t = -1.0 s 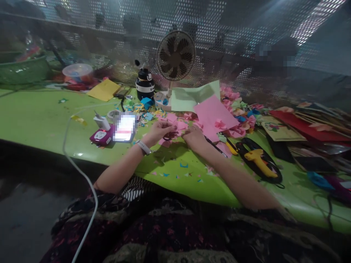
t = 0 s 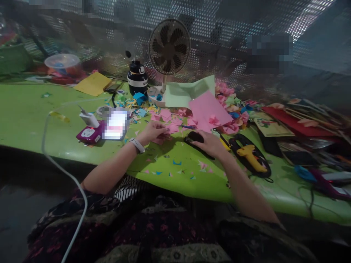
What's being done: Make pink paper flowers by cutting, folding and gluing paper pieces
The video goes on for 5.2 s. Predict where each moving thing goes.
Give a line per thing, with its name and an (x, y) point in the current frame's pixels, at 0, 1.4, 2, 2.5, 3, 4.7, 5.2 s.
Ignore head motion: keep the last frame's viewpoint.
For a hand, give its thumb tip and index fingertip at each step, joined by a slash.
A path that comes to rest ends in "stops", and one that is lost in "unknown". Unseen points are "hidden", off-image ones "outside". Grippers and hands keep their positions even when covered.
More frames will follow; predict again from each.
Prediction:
small folded pink paper flower piece: (172, 129) (176, 148) hidden hidden hidden hidden hidden
black stapler: (197, 142) (193, 146) (188, 151) (188, 152) (187, 152) hidden hidden
left hand: (171, 129)/(168, 131) (179, 147)/(175, 147) (179, 148)/(173, 146) (179, 150)/(174, 146) (178, 150)/(174, 146) (199, 136)/(195, 136) (192, 137)/(187, 141)
right hand: (191, 141)/(191, 134) (182, 150)/(181, 141) (166, 125)/(170, 126) (170, 128)/(171, 131) (170, 128)/(171, 132) unknown

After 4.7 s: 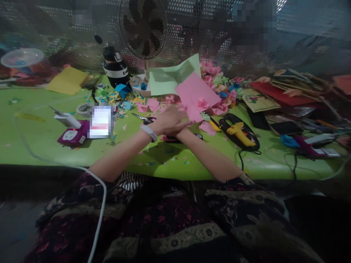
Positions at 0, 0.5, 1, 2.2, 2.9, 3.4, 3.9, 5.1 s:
small folded pink paper flower piece: hidden hidden (165, 110) (163, 121) (165, 115) stops
black stapler: hidden hidden (177, 137) (187, 128) (180, 127) stops
left hand: (188, 122)/(184, 122) (181, 124)/(177, 129) (169, 115)/(173, 109) (162, 121)/(163, 116) (162, 114)/(163, 108) stops

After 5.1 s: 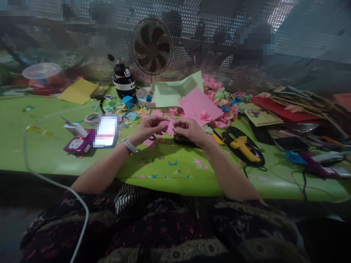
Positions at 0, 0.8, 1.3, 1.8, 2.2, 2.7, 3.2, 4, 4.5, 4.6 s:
left hand: (168, 127)/(168, 121) (169, 128)/(169, 123) (170, 130)/(170, 123) (172, 137)/(173, 124) (171, 138)/(172, 123) (169, 131)/(169, 119) (166, 127)/(166, 117) stops
right hand: (172, 130)/(171, 127) (171, 130)/(171, 129) (170, 133)/(170, 128) (171, 133)/(166, 127) (171, 134)/(168, 129) (172, 127)/(172, 127) (170, 129)/(171, 128) (172, 130)/(171, 120) stops

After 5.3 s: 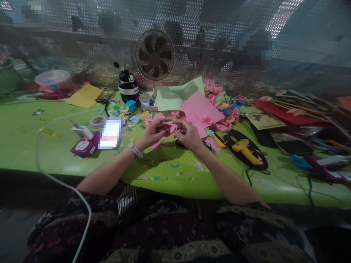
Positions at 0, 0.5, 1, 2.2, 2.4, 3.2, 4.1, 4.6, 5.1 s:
left hand: (169, 133)/(171, 121) (168, 133)/(171, 122) (168, 133)/(170, 122) (170, 128)/(171, 125) (169, 127)/(171, 125) (169, 126)/(171, 123) (168, 128)/(172, 123) (168, 127)/(169, 115) (166, 123)/(164, 114)
right hand: (174, 132)/(172, 125) (173, 132)/(171, 124) (173, 131)/(172, 122) (175, 128)/(174, 125) (175, 128)/(173, 125) (173, 128)/(170, 124) (173, 128)/(170, 120) (175, 127)/(172, 118) (178, 123)/(178, 113)

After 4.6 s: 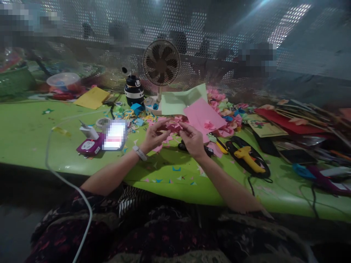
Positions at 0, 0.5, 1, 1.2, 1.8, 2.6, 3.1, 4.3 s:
left hand: (172, 131)/(173, 119) (170, 127)/(168, 118) (170, 128)/(169, 119) (170, 128)/(169, 119) (171, 130)/(171, 123) stops
right hand: (178, 131)/(176, 122) (181, 128)/(182, 118) (182, 128)/(181, 120) (182, 129)/(180, 120) (179, 133)/(175, 126) (178, 131)/(173, 128) (176, 132)/(173, 129) (174, 132)/(171, 131)

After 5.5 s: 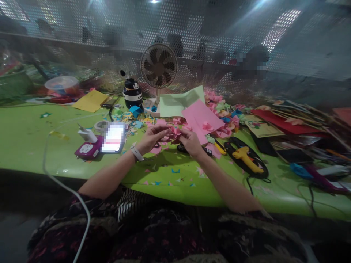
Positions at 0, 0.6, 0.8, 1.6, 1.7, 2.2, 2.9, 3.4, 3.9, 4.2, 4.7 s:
left hand: (170, 132)/(170, 128) (169, 131)/(171, 127) (169, 131)/(171, 127) (168, 131)/(169, 128) (168, 130)/(169, 128) (168, 130)/(168, 129) (175, 137)/(173, 126) (171, 134)/(174, 130) (167, 134)/(173, 131) (168, 134)/(172, 133) (170, 137)/(174, 136)
right hand: (172, 134)/(170, 133) (171, 134)/(170, 133) (172, 134)/(169, 133) (171, 134)/(170, 134) (171, 134)/(170, 134) (171, 134)/(170, 134) (175, 136)/(173, 129) (178, 130)/(177, 128) (175, 131)/(175, 132) (175, 131)/(175, 133) (173, 132)/(177, 137)

